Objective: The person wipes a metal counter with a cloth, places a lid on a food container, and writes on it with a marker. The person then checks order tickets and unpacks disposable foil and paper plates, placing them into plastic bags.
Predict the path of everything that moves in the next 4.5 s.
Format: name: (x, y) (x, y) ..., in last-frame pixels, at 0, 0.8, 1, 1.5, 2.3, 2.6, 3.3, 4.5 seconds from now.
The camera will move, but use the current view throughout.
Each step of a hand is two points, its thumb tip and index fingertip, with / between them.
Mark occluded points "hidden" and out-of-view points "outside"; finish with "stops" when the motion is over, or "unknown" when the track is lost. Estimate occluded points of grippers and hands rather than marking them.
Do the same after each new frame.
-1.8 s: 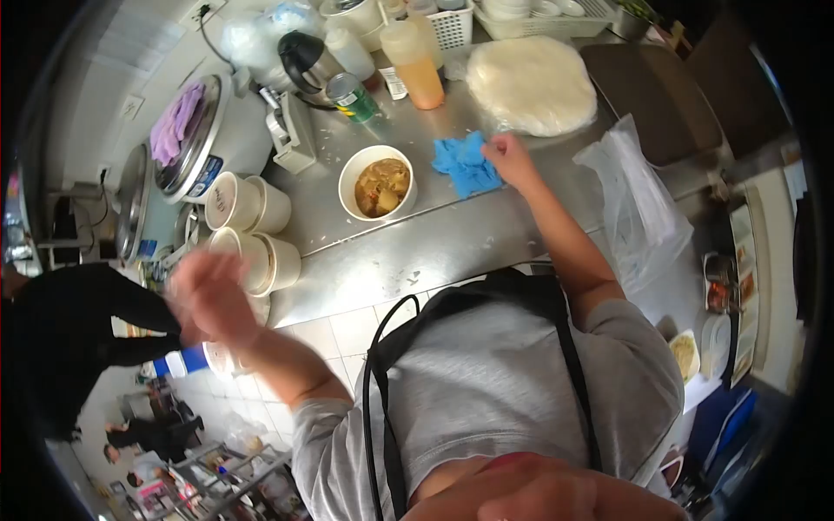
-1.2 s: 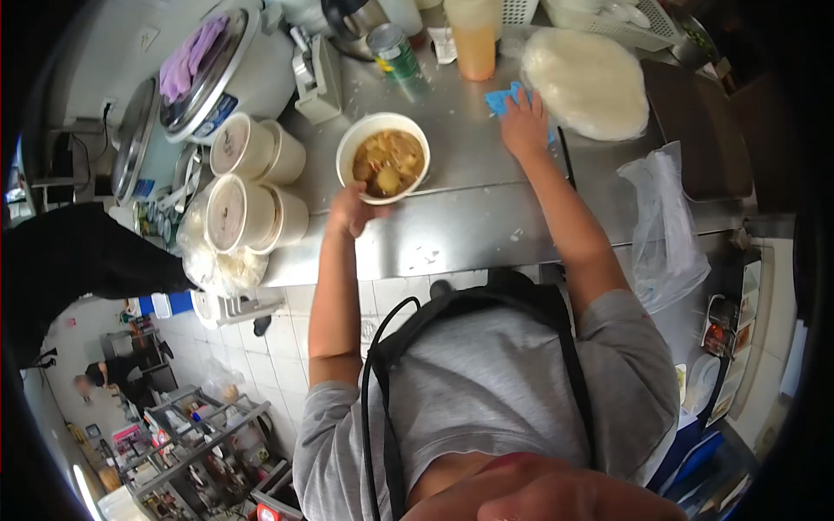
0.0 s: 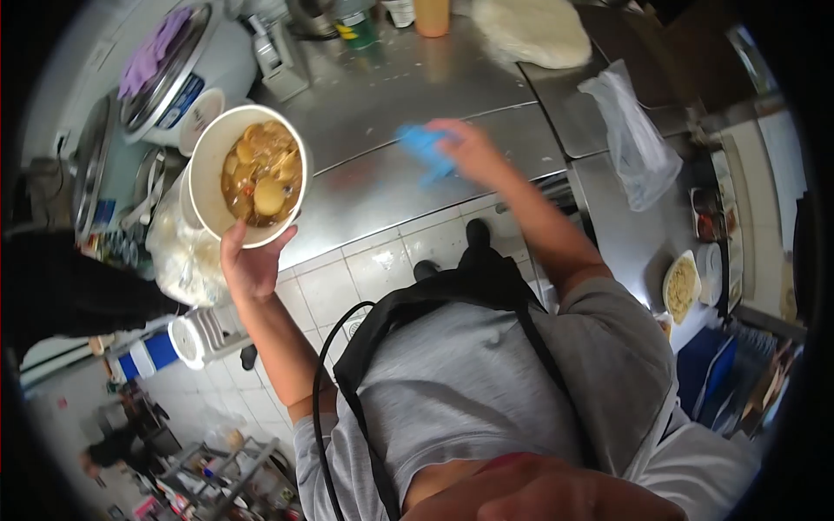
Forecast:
white paper bowl of stew: (250, 176) (319, 109) (318, 93) (311, 120) (314, 131) (311, 143) (273, 184) (217, 339)
blue cleaning cloth: (427, 148) (572, 99) (511, 71) (470, 48) (438, 81) (446, 35) (422, 147) (293, 174)
left hand: (240, 220)/(254, 187) (297, 152)/(308, 141) (299, 142)/(308, 134) (297, 167)/(304, 164) (305, 168)/(315, 166) (302, 182)/(314, 178) (263, 224)/(278, 205) (226, 370)/(234, 340)
right hand: (437, 151)/(429, 135) (569, 101)/(576, 90) (513, 92)/(509, 77) (473, 55)/(465, 45) (445, 60)/(439, 53) (447, 45)/(451, 30) (436, 168)/(423, 155) (298, 171)/(288, 163)

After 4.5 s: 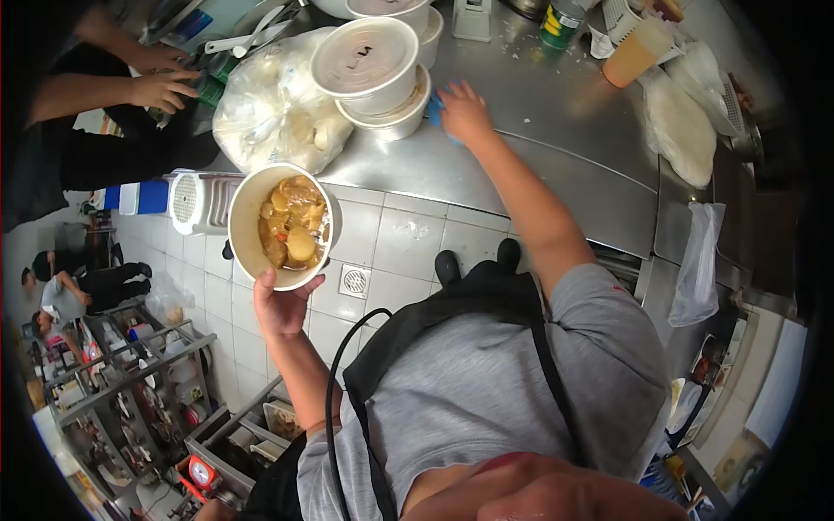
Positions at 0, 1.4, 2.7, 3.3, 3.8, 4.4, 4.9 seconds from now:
white paper bowl of stew: (283, 227) (476, 111) stops
blue cleaning cloth: (438, 108) (637, 126) (618, 95) (598, 126) (617, 95) (617, 112) (638, 116)
green tin can: (562, 23) (562, 23) outside (188, 75) (189, 81) hidden hidden
left hand: (269, 268)/(285, 235) (451, 121)/(432, 124) outside (197, 72)/(170, 79) (198, 75)/(175, 78) outside (624, 41)/(620, 40)
right hand: (446, 108)/(439, 95) (645, 132)/(646, 119) (621, 108)/(623, 94) (597, 145)/(600, 131) (613, 99)/(620, 97) (621, 121)/(619, 110) (642, 134)/(642, 121)

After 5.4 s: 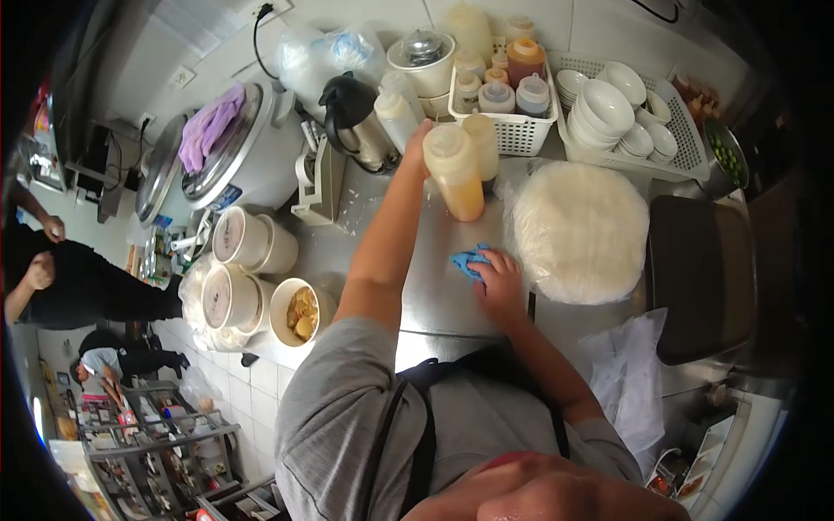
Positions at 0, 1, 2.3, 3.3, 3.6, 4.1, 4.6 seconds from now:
white paper bowl of stew: (301, 313) (298, 313) (283, 379) (222, 400) (222, 417) (224, 415) (230, 398)
blue cleaning cloth: (470, 262) (340, 257) (391, 214) (268, 373) (311, 286) (296, 306) (375, 370)
left hand: (426, 123)/(435, 121) (282, 340)/(282, 337) (272, 397)/(281, 380) (218, 418)/(225, 397) (221, 433)/(227, 415) (222, 433)/(228, 413) (223, 415)/(231, 394)
right hand: (482, 280)/(475, 266) (354, 253)/(348, 245) (401, 219)/(393, 206) (280, 367)/(271, 362) (308, 304)/(306, 297) (299, 331)/(297, 324) (369, 346)/(381, 325)

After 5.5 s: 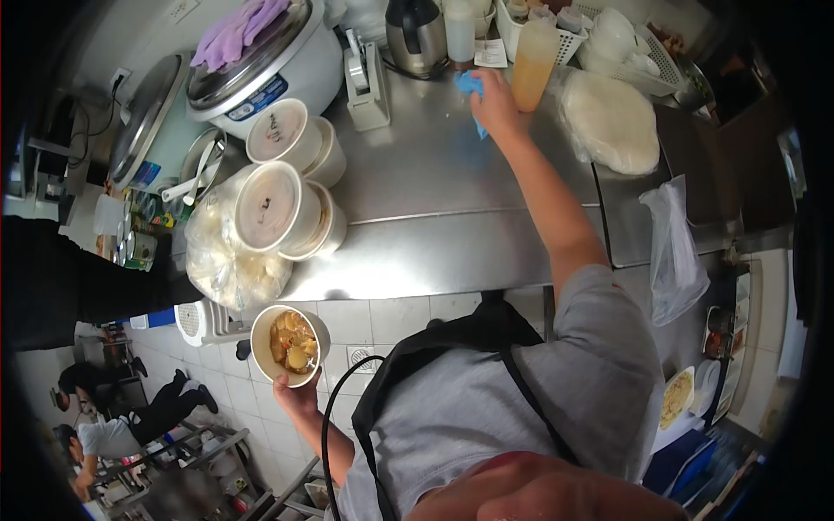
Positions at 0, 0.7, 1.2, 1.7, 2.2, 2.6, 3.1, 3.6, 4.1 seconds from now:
white paper bowl of stew: (289, 344) (328, 294) (342, 294) (303, 328) (315, 328) (404, 271) (474, 202) (460, 179) (437, 194)
blue cleaning cloth: (472, 94) (401, 255) (478, 107) (396, 304) (443, 199) (493, 186) (522, 191) (529, 188) (512, 183)
left hand: (283, 373)/(284, 350) (325, 327)/(321, 300) (335, 324)/(330, 293) (293, 359)/(295, 326) (299, 360)/(295, 327) (374, 294)/(369, 265) (453, 207)/(442, 204) (454, 195)/(462, 187) (410, 210)/(429, 197)
right hand: (473, 94)/(472, 77) (414, 252)/(403, 254) (490, 115)/(482, 102) (406, 303)/(401, 294) (439, 217)/(441, 201) (503, 145)/(500, 136) (503, 171)/(495, 164) (499, 209)/(492, 199) (511, 163)/(522, 147)

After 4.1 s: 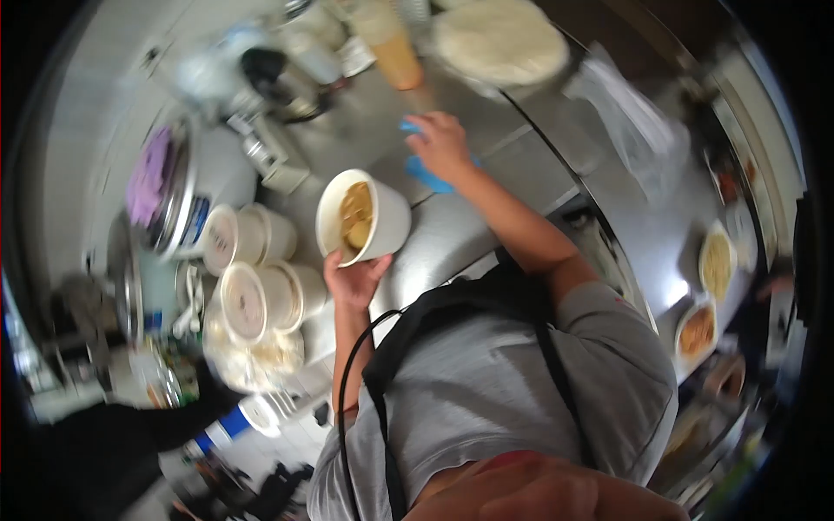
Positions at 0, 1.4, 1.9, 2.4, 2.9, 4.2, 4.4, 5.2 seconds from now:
white paper bowl of stew: (361, 218) (370, 217) (370, 217) (370, 217) (370, 217) (384, 215) (384, 212) (411, 245)
clear round plastic lid: hidden hidden hidden hidden (559, 234) (375, 213) (376, 211) (398, 233)
left hand: (341, 249)/(358, 223) (342, 275)/(331, 279) (379, 300)/(361, 300) (394, 315)/(370, 313) (379, 312)/(368, 304) (343, 213)/(339, 201) (341, 204)/(344, 193) (380, 216)/(387, 207)
right hand: (411, 148)/(413, 127) (603, 330)/(603, 332) (604, 323)/(604, 325) (614, 285)/(613, 286) (586, 238)/(579, 232) (360, 177)/(363, 172) (361, 174)/(366, 170) (391, 196)/(395, 193)

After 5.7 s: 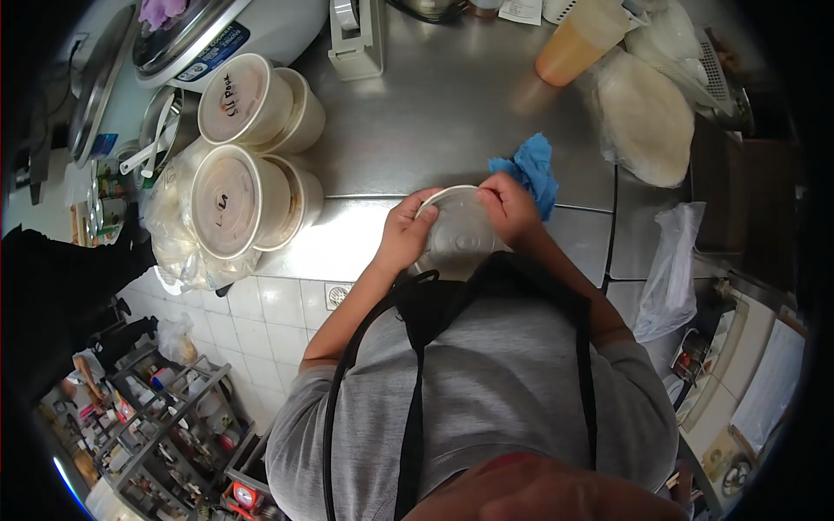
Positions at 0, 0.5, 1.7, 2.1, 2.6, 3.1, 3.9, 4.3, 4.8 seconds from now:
clear round plastic lid: (460, 232) (460, 238) (454, 236) (455, 233) (453, 236) (460, 251) (466, 245) stops
right hand: (481, 194)/(484, 192) (482, 200)/(485, 198) (462, 195)/(459, 192) (459, 191)/(459, 190) (469, 193)/(466, 189) (469, 211)/(472, 203) (472, 217)/(482, 211) (474, 211)/(482, 211) (473, 207)/(482, 209)

